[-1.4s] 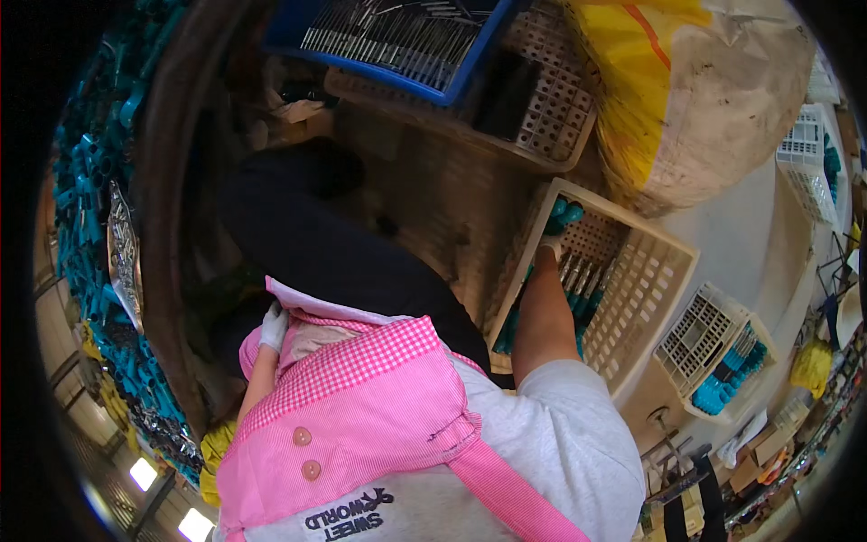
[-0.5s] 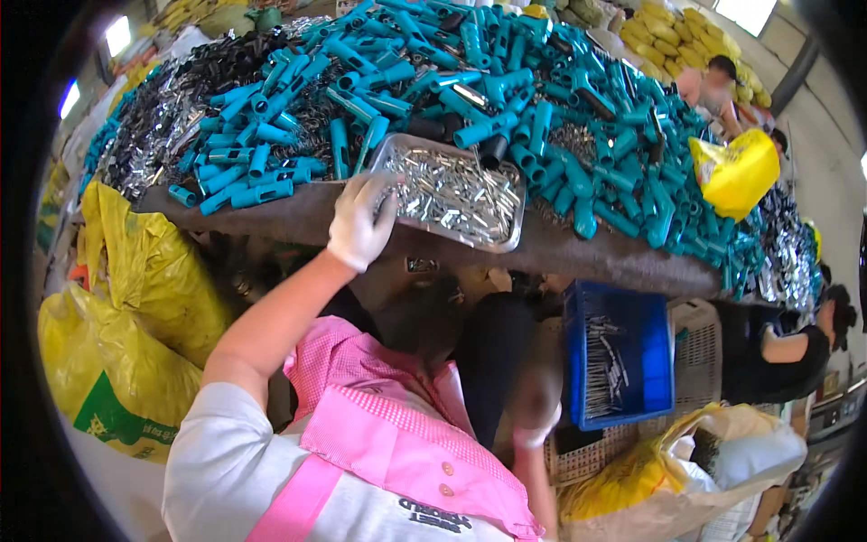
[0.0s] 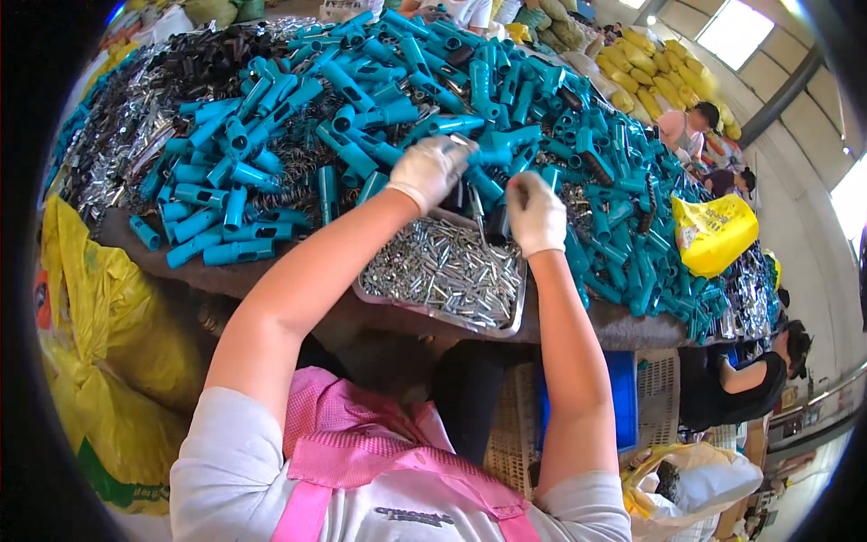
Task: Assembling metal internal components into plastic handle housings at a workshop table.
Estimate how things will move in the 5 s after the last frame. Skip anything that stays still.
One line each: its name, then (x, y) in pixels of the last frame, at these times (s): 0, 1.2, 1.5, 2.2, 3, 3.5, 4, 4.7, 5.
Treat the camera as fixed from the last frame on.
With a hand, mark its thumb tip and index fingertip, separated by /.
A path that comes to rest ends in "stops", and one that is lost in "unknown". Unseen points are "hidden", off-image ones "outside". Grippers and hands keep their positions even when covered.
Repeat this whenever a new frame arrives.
slotted metal tube: (461, 142) (447, 299) (429, 324) (467, 373) (447, 377) (449, 382) (489, 363) (400, 348) (416, 369)
thin metal rod: hidden hidden hidden hidden hidden hidden (499, 369) (393, 361) (419, 369)
left hand: (464, 166)/(477, 150) (423, 273)/(434, 264) (440, 333)/(447, 315) (467, 369)/(472, 366) (445, 374)/(450, 367) (449, 378)/(453, 372) (484, 378)/(488, 358) (397, 361)/(403, 346) (412, 385)/(420, 359)
right hand: (513, 187)/(515, 188) (487, 331)/(487, 317) (487, 332)/(487, 318) (495, 360)/(493, 348) (539, 367)/(544, 372) (545, 369)/(552, 372) (509, 395)/(518, 385) (423, 383)/(425, 368) (435, 388)/(437, 373)

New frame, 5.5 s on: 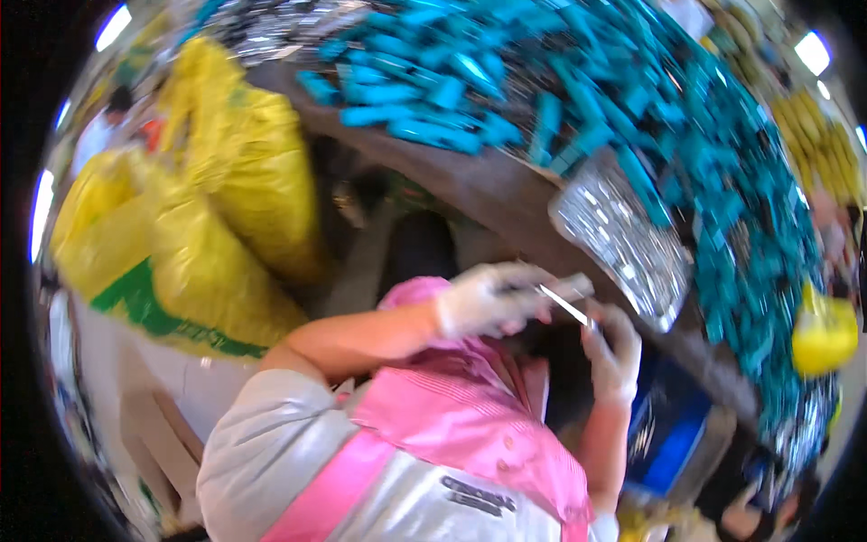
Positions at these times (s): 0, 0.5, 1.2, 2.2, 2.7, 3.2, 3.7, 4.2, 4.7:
slotted metal tube: (555, 293) (543, 330) (526, 350) (527, 308) (553, 328) (527, 276) (512, 333) (563, 351) (558, 285)
thin metal rod: (565, 305) (603, 341) (580, 354) hidden hidden hidden hidden hidden hidden
teal slotted plastic housing: (643, 187) (643, 187) (643, 187) (643, 187) (643, 187) (654, 193) (575, 343) (541, 348) (550, 288)
small coil spring: hidden hidden hidden (668, 239) (591, 329) (570, 255) hidden hidden hidden
left hand: (543, 304)/(554, 292) (534, 330)/(548, 325) (532, 346)/(550, 347) (522, 299)/(538, 298) (542, 320)/(544, 319) (517, 269)/(518, 274) (537, 328)/(544, 334) (553, 332)/(550, 340) (533, 280)/(544, 291)
right hand: (588, 331)/(590, 325) (609, 353)/(612, 341) (579, 358)/(579, 348) (657, 241)/(665, 226) (589, 335)/(578, 311) (661, 221)/(665, 200) (599, 340)/(588, 335) (580, 318)/(563, 325) (630, 265)/(634, 258)

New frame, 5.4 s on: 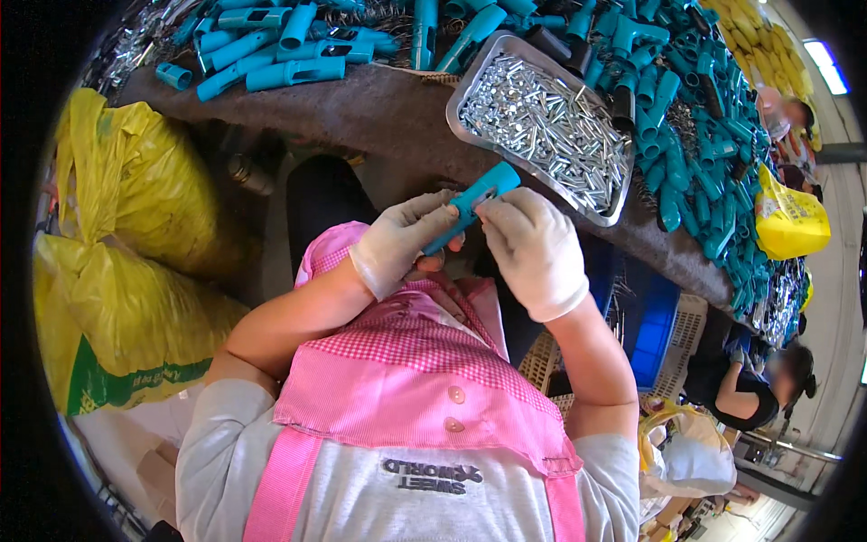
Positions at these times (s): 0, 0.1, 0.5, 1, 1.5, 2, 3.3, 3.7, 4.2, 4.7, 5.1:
slotted metal tube: (480, 203) (485, 204) (489, 221) (468, 201) (432, 188) (394, 176) (399, 218) (389, 225) (383, 246) (383, 251) (412, 235)
teal slotted plastic housing: (470, 206) (474, 207) (477, 221) (465, 200) (371, 61) (428, 73) (417, 123) (420, 132) (425, 147) (422, 149) (444, 146)
small metal pin: hidden hidden hidden hidden hidden hidden hidden (487, 141) (471, 174) (455, 168) (457, 150)
left hand: (452, 208)/(469, 210) (455, 212)/(471, 210) (455, 234)/(468, 218) (439, 264)/(438, 195) (386, 88)/(393, 74) (410, 59)/(441, 88) (412, 109)/(434, 126) (413, 109)/(448, 135) (411, 120)/(461, 145) (421, 137)/(448, 159) (440, 165)/(457, 132)
right hand: (491, 228)/(486, 213) (486, 236)/(480, 216) (476, 243)/(477, 213) (453, 223)/(464, 195) (513, 93)/(515, 87) (524, 98)/(523, 88) (505, 84)/(510, 79) (494, 140)/(489, 126) (474, 179)/(472, 169) (460, 173)/(460, 165) (462, 162)/(461, 151)

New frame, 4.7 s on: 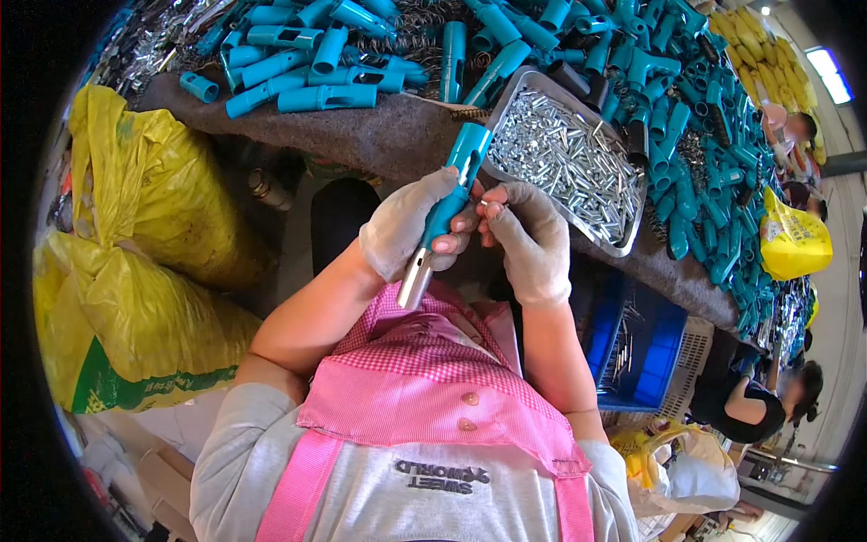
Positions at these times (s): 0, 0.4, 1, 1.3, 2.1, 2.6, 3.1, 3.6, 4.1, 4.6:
slotted metal tube: (415, 279) (440, 264) (427, 267) (445, 278) (427, 290) (425, 286) (438, 310) hidden hidden hidden
teal slotted plastic housing: (455, 186) (474, 182) (460, 180) (467, 195) (438, 208) (466, 189) (493, 224) (476, 198) (451, 197) (502, 210)
black grip sleeve: (569, 79) (569, 79) (569, 79) (569, 79) (569, 79) (569, 79) (569, 79) (569, 79) (592, 61) (583, 200)
small metal pin: (484, 203) (486, 186) hidden hidden hidden hidden hidden hidden hidden hidden
left hand: (453, 173)/(476, 194) (469, 200)/(484, 166) (463, 184)/(469, 174) (460, 184)/(475, 193) (429, 196)/(447, 210) (450, 176)/(497, 181) (481, 207)/(518, 235) (475, 205)/(500, 194) (443, 198)/(456, 199) (492, 236)/(487, 196)
right hand: (488, 208)/(487, 200) (490, 197)/(489, 187) (529, 153)/(528, 143) (565, 165)/(571, 158) (577, 138)/(575, 125) (495, 206)/(497, 198) (512, 224)/(510, 218) (449, 284)/(465, 257) (580, 58)/(596, 37) (616, 212)/(602, 177)

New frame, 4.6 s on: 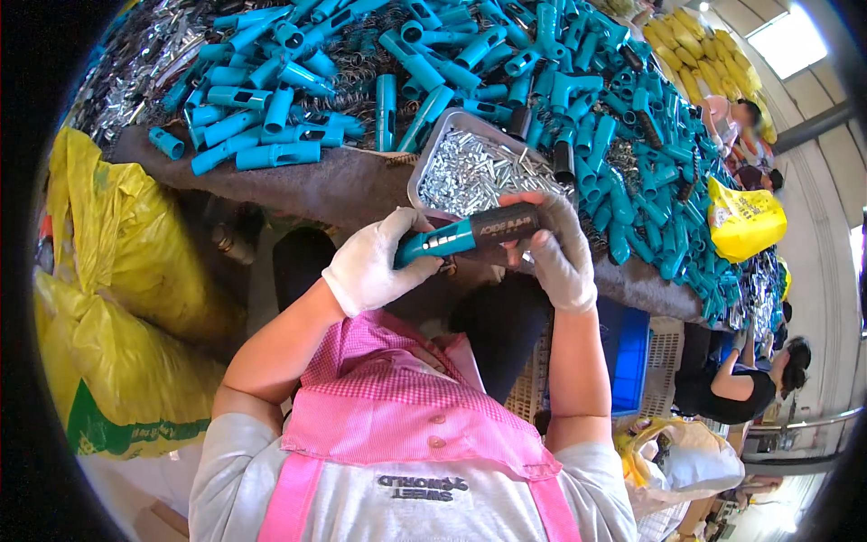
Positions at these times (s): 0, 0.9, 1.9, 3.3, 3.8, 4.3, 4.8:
teal slotted plastic housing: (436, 244) (382, 226) (354, 199) (384, 307) (383, 374) hidden hidden
black grip sleeve: (505, 224) (400, 202) (373, 174) (415, 297) (408, 374) (405, 327) (376, 291)
teal pistol-grip handle: hidden hidden hidden (518, 276) (470, 335) (480, 329) (448, 267)
large dark coil spring: hidden hidden (480, 89) (459, 286) hidden hidden hidden
left hand: (430, 268)/(422, 233) (416, 229)/(400, 202) (387, 198)/(374, 173) (409, 323)/(414, 294) (392, 400)/(410, 393) (391, 344)/(400, 313) (384, 312)/(384, 282)
right hand: (535, 229)/(520, 200) (484, 111)/(490, 103) (463, 97)/(455, 86) (517, 301)/(520, 265) (475, 351)/(464, 353) (490, 310)/(478, 279) (518, 327)/(486, 286)

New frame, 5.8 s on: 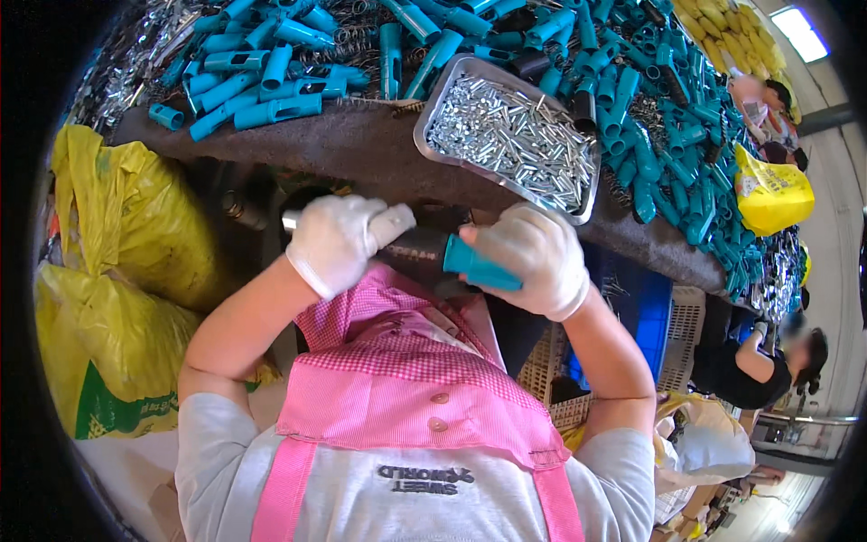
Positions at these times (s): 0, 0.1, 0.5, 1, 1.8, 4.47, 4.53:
slotted metal tube: (293, 221) (279, 156) (366, 23) (439, 133) (482, 207) (426, 255) (427, 258)
teal slotted plastic housing: hidden hidden (380, 74) (424, 179) (440, 220) (386, 260) (395, 265)
black grip sleeve: (413, 249) (424, 216) (389, 142) (409, 226) hidden hidden hidden
teal pistol-grip handle: (490, 266) (489, 266) (422, 216) (397, 265) (344, 221) (268, 247) (267, 244)
metal nozzle tip: hidden hidden hidden hidden (535, 180) (462, 252) (469, 258)
left hand: (381, 239)/(403, 213) (383, 183)/(411, 182) (369, 80)/(403, 69) (419, 164)/(443, 158) (453, 230)/(471, 207) (398, 271)/(404, 243) (404, 275)/(408, 247)
right hand: (467, 282)/(472, 229) (495, 238)/(455, 243) (540, 130)/(533, 99) (619, 56)/(619, 56) (556, 183)/(546, 162) (474, 254)/(465, 227) (475, 259)/(463, 247)

